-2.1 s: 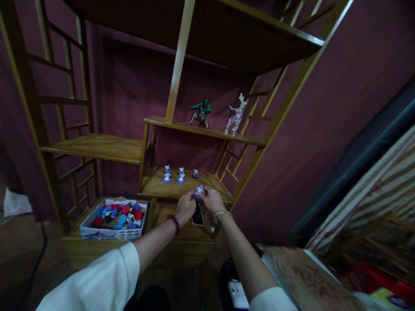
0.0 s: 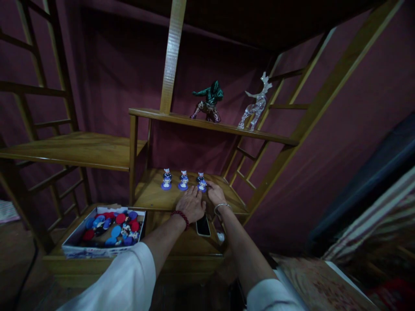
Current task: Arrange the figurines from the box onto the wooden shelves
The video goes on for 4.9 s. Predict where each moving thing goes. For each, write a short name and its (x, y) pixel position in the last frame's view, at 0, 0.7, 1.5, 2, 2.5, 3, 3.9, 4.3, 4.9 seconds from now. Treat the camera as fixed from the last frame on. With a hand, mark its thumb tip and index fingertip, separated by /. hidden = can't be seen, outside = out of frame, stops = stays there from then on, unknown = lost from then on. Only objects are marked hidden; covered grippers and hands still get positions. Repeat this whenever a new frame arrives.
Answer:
left hand: (205, 202)/(201, 191) (205, 202)/(201, 191) (205, 203)/(202, 191) (204, 202)/(203, 191) (205, 203)/(203, 192) (205, 203)/(203, 193) (204, 205)/(201, 196) (202, 215)/(202, 201) (195, 230)/(201, 209)
right hand: (210, 189)/(203, 182) (208, 190)/(202, 183) (210, 193)/(205, 186) (211, 194)/(206, 184) (212, 194)/(206, 184) (212, 195)/(206, 185) (213, 196)/(209, 186) (215, 204)/(209, 192) (209, 204)/(206, 195)

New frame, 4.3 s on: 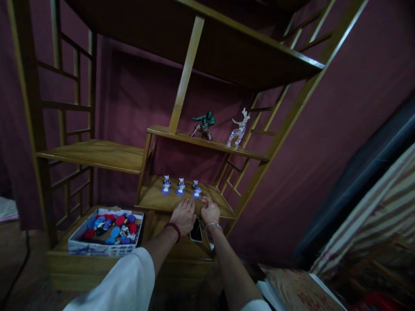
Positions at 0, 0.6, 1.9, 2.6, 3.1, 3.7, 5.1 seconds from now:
left hand: (195, 216)/(195, 205) (189, 227)/(194, 211) (165, 209)/(157, 194) (163, 210)/(157, 193) (162, 213)/(157, 194) (159, 217)/(157, 194) (157, 217)/(157, 195)
right hand: (206, 208)/(201, 198) (202, 207)/(199, 200) (163, 191)/(168, 185) (160, 191)/(164, 186) (174, 191)/(179, 187) (177, 192)/(184, 188) (185, 192)/(189, 190)

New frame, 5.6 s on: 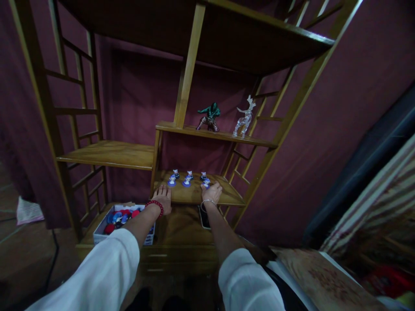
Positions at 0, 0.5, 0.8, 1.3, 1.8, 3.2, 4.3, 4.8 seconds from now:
right hand: (204, 185)/(216, 182) (203, 185)/(212, 183) (204, 185)/(211, 184) (202, 185)/(209, 182) (199, 186)/(206, 180) (198, 188)/(195, 185) (184, 185)/(191, 178) (185, 185)/(191, 179)

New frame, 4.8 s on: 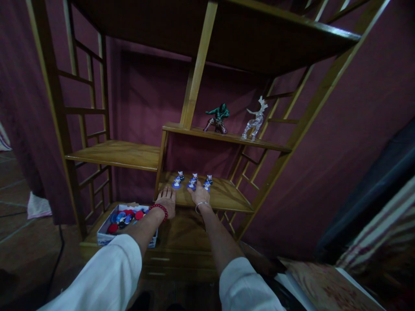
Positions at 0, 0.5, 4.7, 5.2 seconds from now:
right hand: (189, 188)/(196, 183) (191, 190)/(197, 181) (135, 239)/(137, 238) unknown

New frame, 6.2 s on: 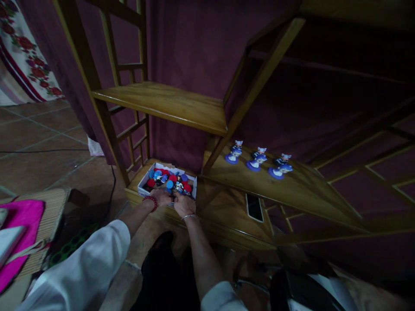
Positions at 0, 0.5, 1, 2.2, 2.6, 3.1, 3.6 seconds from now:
left hand: (172, 199)/(170, 201) (171, 199)/(168, 203) (172, 197)/(170, 198) (173, 194)/(170, 186) (173, 193)/(171, 186) (171, 191)/(173, 184) (171, 189)/(174, 184)

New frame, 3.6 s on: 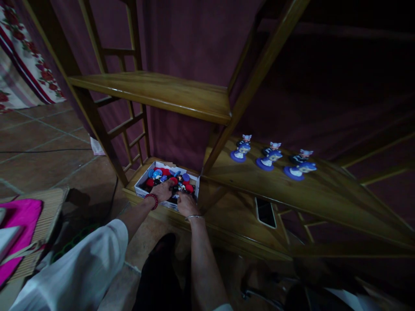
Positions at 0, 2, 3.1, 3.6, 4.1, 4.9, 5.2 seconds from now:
right hand: (180, 200)/(175, 196) (185, 190)/(184, 185) (180, 192)/(179, 184) stops

